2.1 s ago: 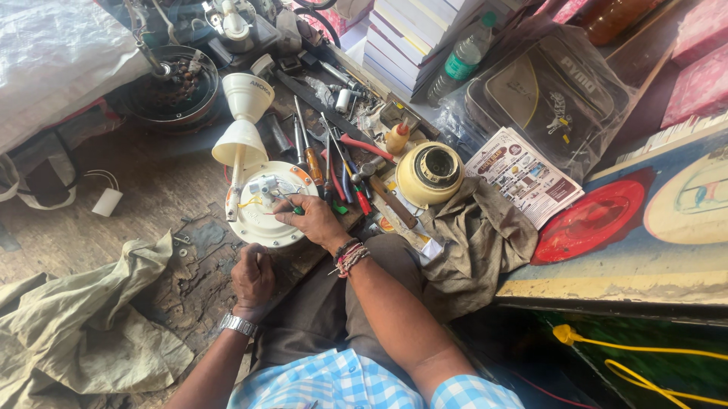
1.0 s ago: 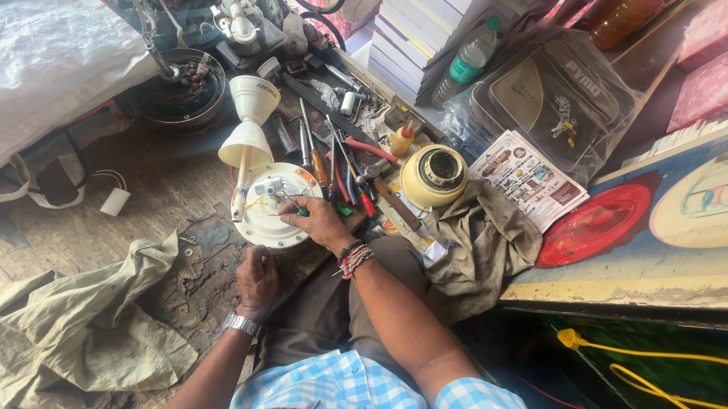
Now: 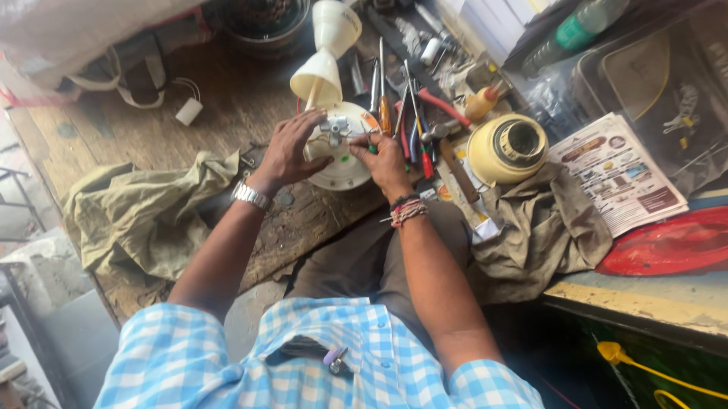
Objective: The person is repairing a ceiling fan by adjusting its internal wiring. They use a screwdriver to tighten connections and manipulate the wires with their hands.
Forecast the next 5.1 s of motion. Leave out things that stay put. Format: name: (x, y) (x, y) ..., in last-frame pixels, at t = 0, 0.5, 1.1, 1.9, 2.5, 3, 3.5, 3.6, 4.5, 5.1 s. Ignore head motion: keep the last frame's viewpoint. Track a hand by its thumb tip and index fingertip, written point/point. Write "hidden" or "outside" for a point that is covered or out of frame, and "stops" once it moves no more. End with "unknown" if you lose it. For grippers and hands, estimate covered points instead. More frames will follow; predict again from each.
small green-handled screwdriver: (372, 147) (373, 145) (370, 147) (366, 147) (362, 147) (359, 149) (368, 153) (368, 155) (371, 161) (363, 161)
left hand: (327, 160)/(323, 114) (333, 154)/(328, 115) (333, 154)/(330, 115) (333, 155)/(331, 115) (335, 155)/(332, 115) (333, 150)/(329, 116) (339, 152)/(335, 114) (342, 149)/(336, 114) (348, 145)/(328, 119) (345, 145)/(328, 119)
right hand: (350, 149)/(351, 144) (352, 147)/(353, 143) (349, 145)/(349, 140) (346, 145)/(345, 140) (347, 142)/(347, 139) (345, 146)/(347, 136) (363, 153)/(360, 131) (362, 157)/(358, 137) (361, 166)/(365, 150) (354, 169)/(358, 150)

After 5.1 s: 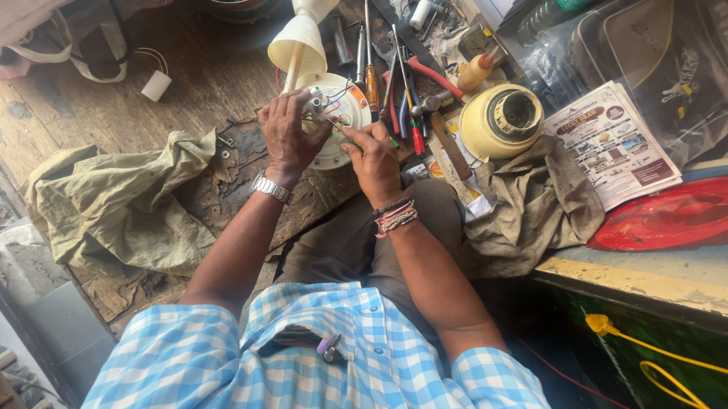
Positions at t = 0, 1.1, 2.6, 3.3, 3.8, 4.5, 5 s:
small green-handled screwdriver: (350, 139) (345, 132) (349, 142) (336, 131) stops
left hand: (331, 122)/(311, 93) (333, 122)/(312, 94) (325, 122)/(313, 93) (329, 123)/(314, 90) (325, 127)/(302, 84) (306, 117)/(299, 112) (306, 123)/(299, 117)
right hand: (341, 148)/(344, 127) (342, 134)/(349, 120) (338, 138)/(346, 127) (333, 139)/(337, 130) (342, 132)/(339, 129) (337, 131)/(335, 129) (336, 132)/(336, 130)

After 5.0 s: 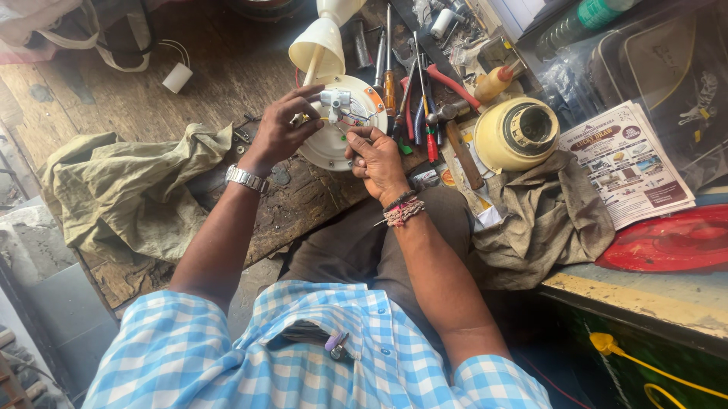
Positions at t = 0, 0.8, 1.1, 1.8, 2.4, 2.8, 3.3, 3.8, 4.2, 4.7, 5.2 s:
small green-handled screwdriver: (351, 139) (374, 144) (410, 128) (392, 131) (396, 135) (389, 143) (383, 131) (389, 123) stops
left hand: (323, 124)/(317, 119) (326, 134)/(318, 117) (338, 134)/(318, 88) (351, 125)/(353, 125) (361, 131)/(371, 141) (359, 133)/(365, 140) (350, 140)/(346, 137) (342, 141)/(335, 148) (334, 129)/(324, 141) (330, 131)/(341, 88) (331, 132)/(344, 92)
right hand: (352, 135)/(352, 133) (366, 146)/(363, 140) (390, 121)/(393, 116) (368, 126)/(369, 120) (378, 125)/(384, 129) (372, 139)/(369, 131) (357, 142)/(343, 124) (355, 139)/(352, 127) (354, 136)/(354, 127) (355, 129)/(351, 119) (356, 129)/(351, 117)

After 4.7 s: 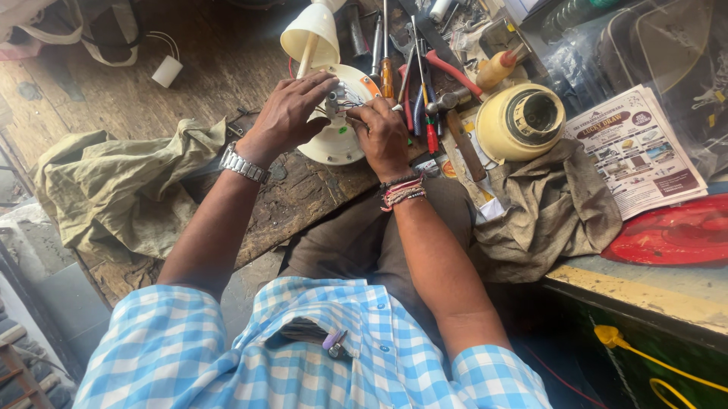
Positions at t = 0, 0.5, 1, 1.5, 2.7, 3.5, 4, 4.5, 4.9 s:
small green-handled screwdriver: (390, 111) (389, 111) (386, 111) (385, 113) (387, 109) (384, 109) (386, 108) (370, 119) (369, 121)
left hand: (326, 124)/(336, 78) (327, 124)/(339, 82) (326, 122)/(337, 80) (328, 123)/(337, 83) (339, 126)/(341, 131) (338, 127)/(338, 131) (337, 123)/(338, 128) (321, 122)/(314, 76) (324, 123)/(327, 75)

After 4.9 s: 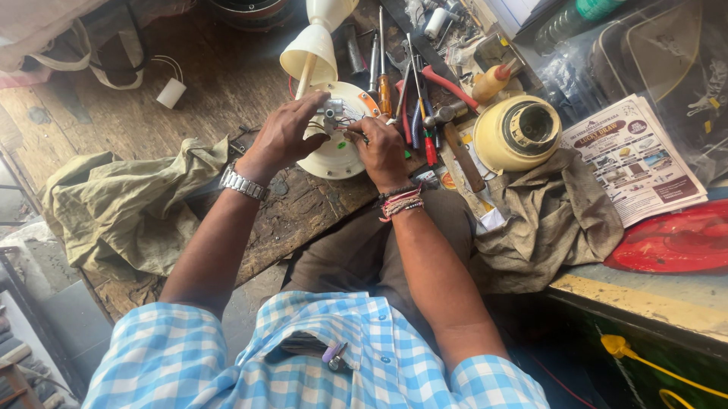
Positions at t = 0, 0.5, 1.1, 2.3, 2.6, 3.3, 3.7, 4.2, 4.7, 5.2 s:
small green-handled screwdriver: (369, 136) (367, 135) (372, 131) (369, 130) (367, 132) (367, 132) (357, 152) stops
right hand: (354, 135)/(353, 128) (348, 135)/(347, 126) (348, 126)/(370, 124) (343, 128)/(366, 123) (343, 127)/(366, 124) (344, 135)/(362, 115) (357, 161)/(352, 151) (355, 160)/(351, 153) (348, 157)/(356, 144) (346, 162)/(361, 145)

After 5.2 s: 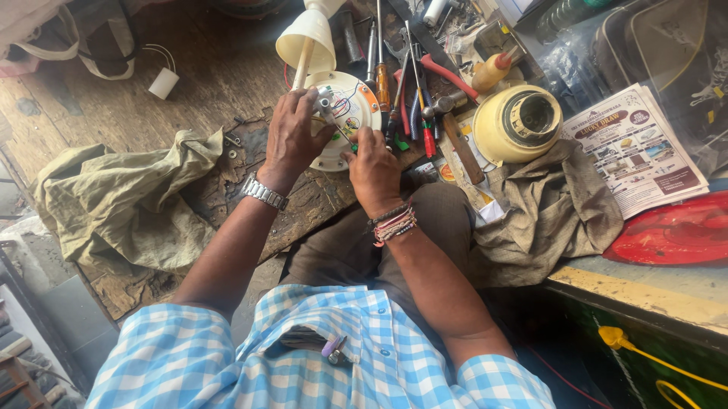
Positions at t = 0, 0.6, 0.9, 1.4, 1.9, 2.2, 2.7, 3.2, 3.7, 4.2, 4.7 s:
small green-handled screwdriver: (354, 145) (366, 130) (369, 121) (366, 119) (365, 119) (362, 118) (357, 118) (371, 132) (355, 152) (354, 146) (355, 145)
left hand: (332, 129)/(313, 87) (331, 130)/(316, 88) (327, 131)/(327, 85) (324, 131)/(325, 85) (326, 132)/(324, 87) (324, 131)/(324, 87) (328, 131)/(329, 88) (332, 134)/(323, 92) stops
right hand: (343, 154)/(358, 137) (365, 137)/(367, 127) (344, 120)/(347, 121) (345, 119)/(345, 123) (344, 118)/(345, 123) (342, 118)/(342, 122) (338, 118)/(337, 121) (365, 137)/(366, 127) (345, 163)/(350, 144) (350, 155)/(351, 140) (352, 143)/(354, 149)

